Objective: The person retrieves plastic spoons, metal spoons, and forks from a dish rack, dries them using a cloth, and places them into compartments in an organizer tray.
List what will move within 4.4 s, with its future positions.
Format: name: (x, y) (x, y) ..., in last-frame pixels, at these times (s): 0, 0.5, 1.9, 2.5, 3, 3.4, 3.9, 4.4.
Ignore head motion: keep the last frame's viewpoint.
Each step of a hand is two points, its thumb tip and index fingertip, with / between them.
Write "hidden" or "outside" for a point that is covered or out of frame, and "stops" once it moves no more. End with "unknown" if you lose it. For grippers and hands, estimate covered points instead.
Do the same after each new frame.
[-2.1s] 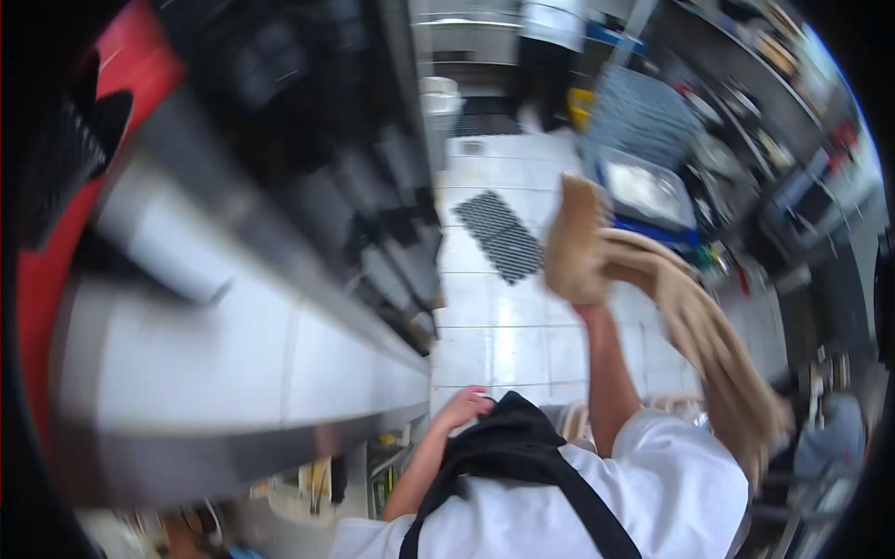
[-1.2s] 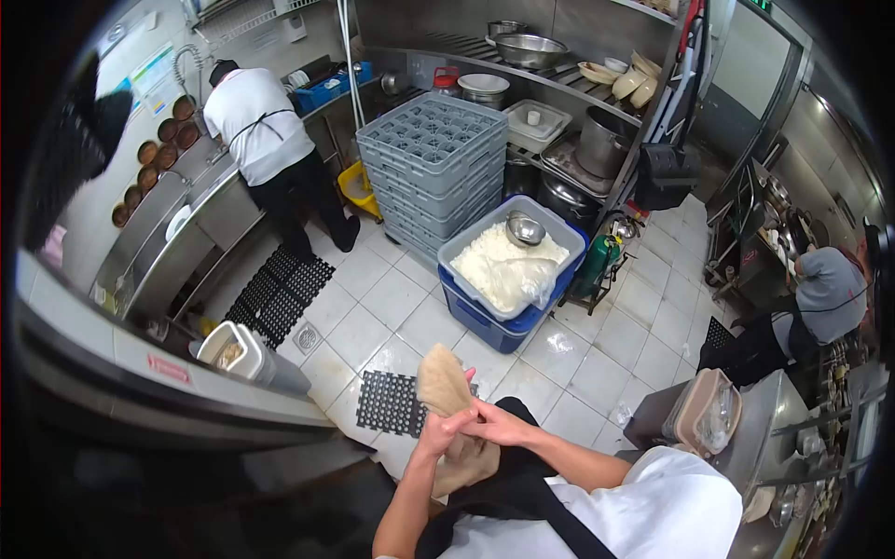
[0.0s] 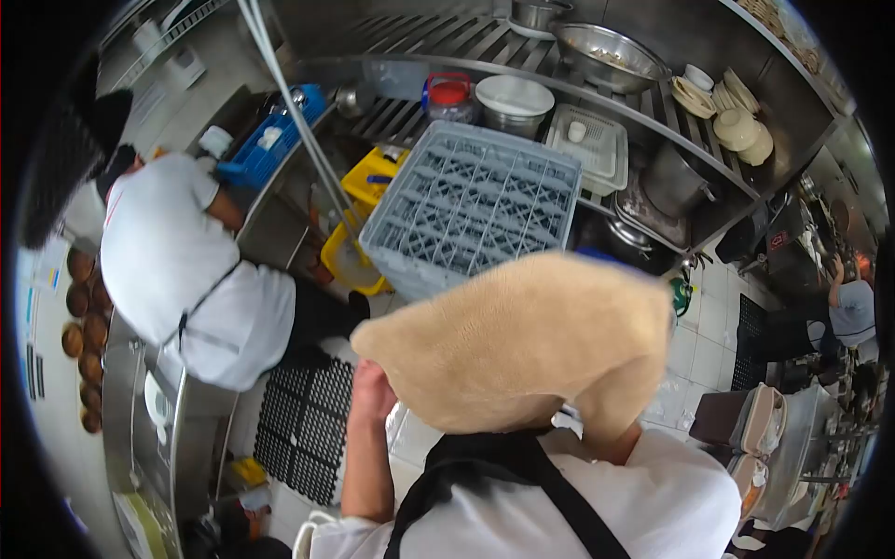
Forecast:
beige cloth: (517, 342) (480, 179) (504, 97) (460, 159) (501, 185) (408, 119) (295, 113) (389, 79)
black organizer tray: hidden hidden hidden (404, 102) (487, 149) (494, 146) stops
left hand: (392, 364)/(397, 334) (411, 219)/(409, 208) unknown
right hand: (557, 317)/(530, 299) (463, 163)/(459, 157) (473, 119)/(479, 98) (449, 161)/(451, 140) (526, 157)/(534, 142) (406, 126)/(411, 110) (343, 85)/(346, 85) (387, 84)/(391, 79)

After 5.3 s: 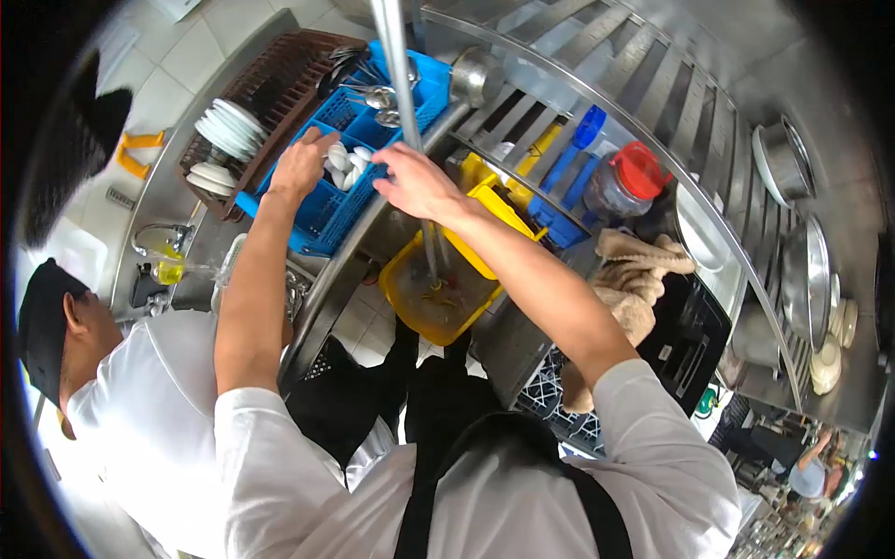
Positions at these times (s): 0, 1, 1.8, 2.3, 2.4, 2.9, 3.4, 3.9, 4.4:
beige cloth: (632, 286) (632, 286) (636, 312) (689, 515) (678, 517) (650, 504) (635, 498) (658, 488) (653, 479)
bunch of white plastic spoons: (343, 164) (298, 114) (558, 322) (620, 437) (638, 447) (653, 464) (649, 454) (659, 462) (649, 454)
left hand: (319, 156)/(337, 137) (292, 119)/(291, 100) (568, 330)/(557, 340) (624, 449)/(620, 436) (636, 462)/(636, 451) (654, 481)/(658, 464) (648, 472)/(651, 462) (658, 480)/(658, 470) (654, 466)/(650, 458)
right hand: (377, 187)/(377, 161) (312, 146)/(325, 123) (645, 335)/(658, 333) (727, 517)/(726, 497) (708, 511)/(706, 494) (674, 489)/(675, 482) (636, 486)/(640, 477) (685, 470)/(687, 464) (654, 485)/(649, 474)

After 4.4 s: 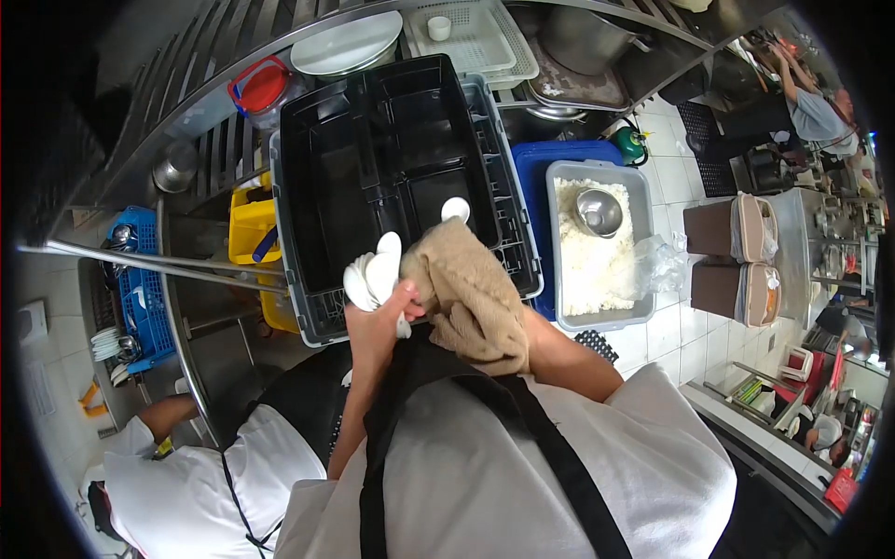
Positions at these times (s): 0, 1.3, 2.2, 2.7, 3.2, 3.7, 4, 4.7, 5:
beige cloth: (468, 293) (443, 309) (428, 311) (443, 296) (412, 306) (429, 299) (437, 298) (429, 280) (419, 290)
bunch of white plastic spoons: (375, 279) (373, 290) (378, 295) (373, 291) (376, 288) (371, 291) (347, 295) (356, 288) (376, 269)
left hand: (410, 285)/(406, 279) (388, 303)/(398, 298) (394, 313)/(404, 303) (397, 304)/(400, 296) (386, 319)/(395, 306) (388, 302)/(393, 297) (349, 307)/(371, 298) (371, 299)/(383, 310) (392, 288)/(401, 298)
right hand: (460, 302)/(437, 295) (440, 282)/(418, 296) (408, 286)/(397, 292) (433, 267)/(415, 271) (395, 280)/(388, 276) (422, 279)/(408, 278) (440, 271)/(424, 269) (432, 247)/(414, 250) (417, 265)/(392, 277)

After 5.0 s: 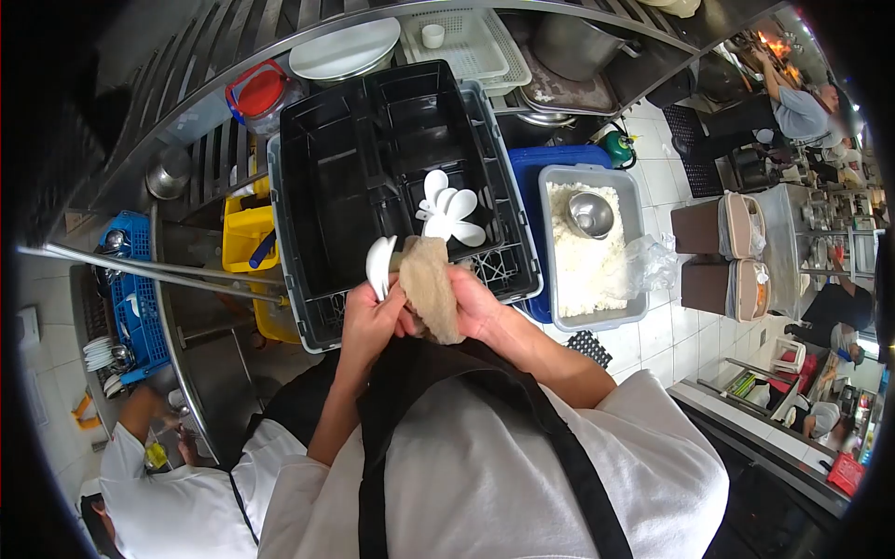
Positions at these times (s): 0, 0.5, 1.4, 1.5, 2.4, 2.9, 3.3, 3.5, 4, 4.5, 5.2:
beige cloth: (427, 289) (417, 298) (423, 284) (428, 283) (452, 276) (430, 246) (216, 344) (206, 339) (205, 301) (193, 282) (199, 321)
bunch of white plastic spoons: (380, 271) (374, 294) (374, 283) (367, 282) (440, 209) stops
left hand: (402, 286)/(411, 296) (389, 305)/(411, 313) (400, 302)/(410, 303) (391, 298)/(407, 297) (427, 319)/(426, 326) (154, 338)/(142, 336) (135, 318)/(134, 311) (139, 312)/(137, 310) (146, 301)/(145, 301) (134, 292)/(137, 300) (122, 286)/(118, 307)
right hand: (427, 263)/(403, 275) (405, 283)/(394, 273) (424, 269)/(409, 272) (437, 263)/(419, 263) (457, 256)/(441, 256) (364, 292)/(350, 269) (209, 329)/(214, 304) (197, 338)/(201, 319) (193, 307)/(198, 297) (195, 289)/(202, 280) (203, 322)/(208, 316)

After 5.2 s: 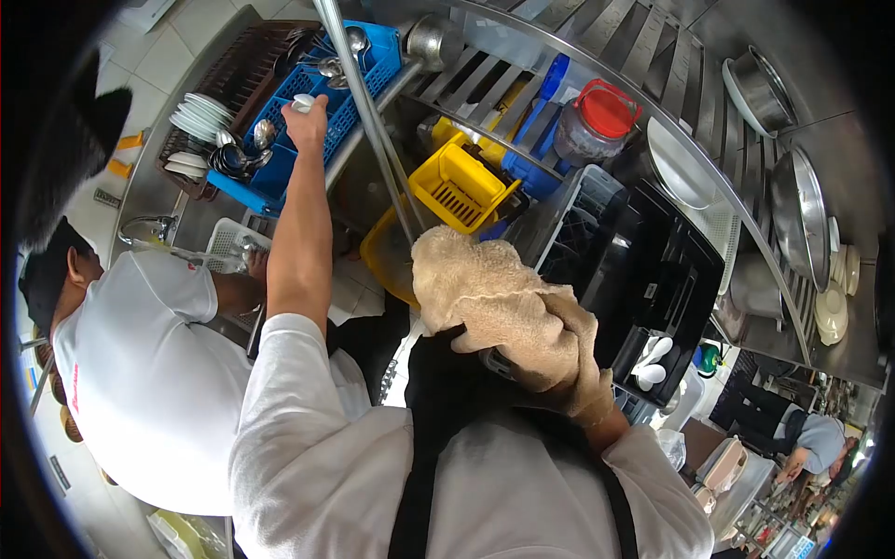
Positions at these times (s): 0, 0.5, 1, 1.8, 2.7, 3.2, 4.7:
beige cloth: (506, 307) (548, 277) (624, 424) (647, 486) (687, 473) (659, 447) (663, 442)
bunch of white plastic spoons: (303, 105) (279, 108) (556, 399) (625, 441) (632, 414) (610, 407) (618, 411)
left hand: (326, 96)/(290, 106) (291, 96)/(270, 84) (603, 415)/(597, 382) (645, 450)/(647, 445) (646, 443)/(641, 440) (626, 433)/(621, 430) (631, 439)/(623, 437)
right hand: (527, 325)/(523, 315) (546, 317)/(543, 306) (601, 406)/(611, 390) (650, 483)/(656, 464) (702, 479)/(687, 456) (644, 459)/(665, 440) (654, 445)/(663, 425)

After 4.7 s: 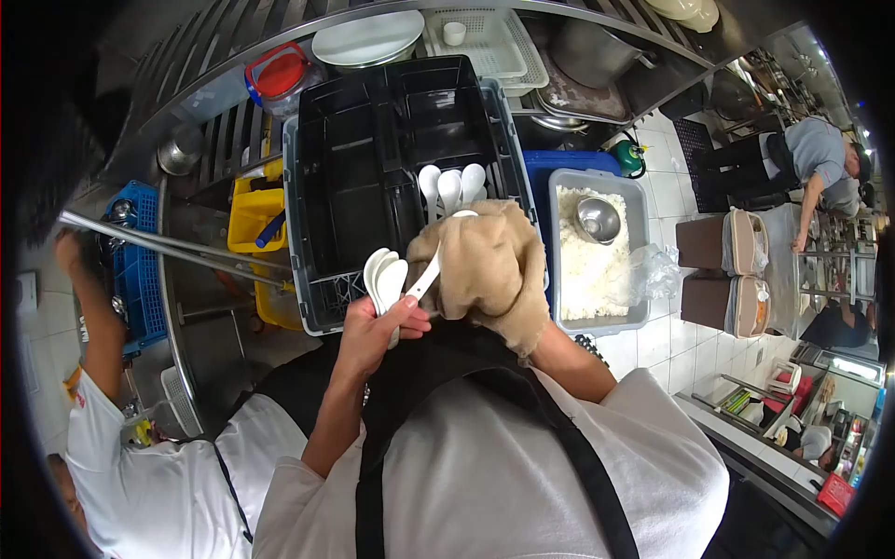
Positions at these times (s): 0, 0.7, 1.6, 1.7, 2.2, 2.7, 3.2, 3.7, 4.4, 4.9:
beige cloth: (482, 273) (462, 296) (465, 293) (473, 275) (466, 277) (476, 282) (483, 269) (490, 292) (424, 294) (288, 283)
bunch of white plastic spoons: (387, 282) (386, 280) (395, 276) (390, 276) (375, 272) (391, 274) (385, 264) (459, 200) stops
left hand: (413, 299)/(419, 304) (383, 299)/(398, 297) (408, 290)/(417, 302) (410, 293)/(418, 303) (379, 285)/(398, 287) (414, 292)/(425, 308) (403, 287)/(423, 288) (460, 308)/(474, 329) (175, 302)/(149, 305) (122, 305)/(108, 291)
right hand: (462, 284)/(464, 253) (427, 305)/(424, 271) (431, 300)/(431, 264) (440, 304)/(436, 267) (453, 301)/(470, 253) (455, 298)/(457, 265) (475, 281)/(489, 242) (475, 304)/(467, 273) (414, 276)/(408, 242) (282, 269)/(291, 242)

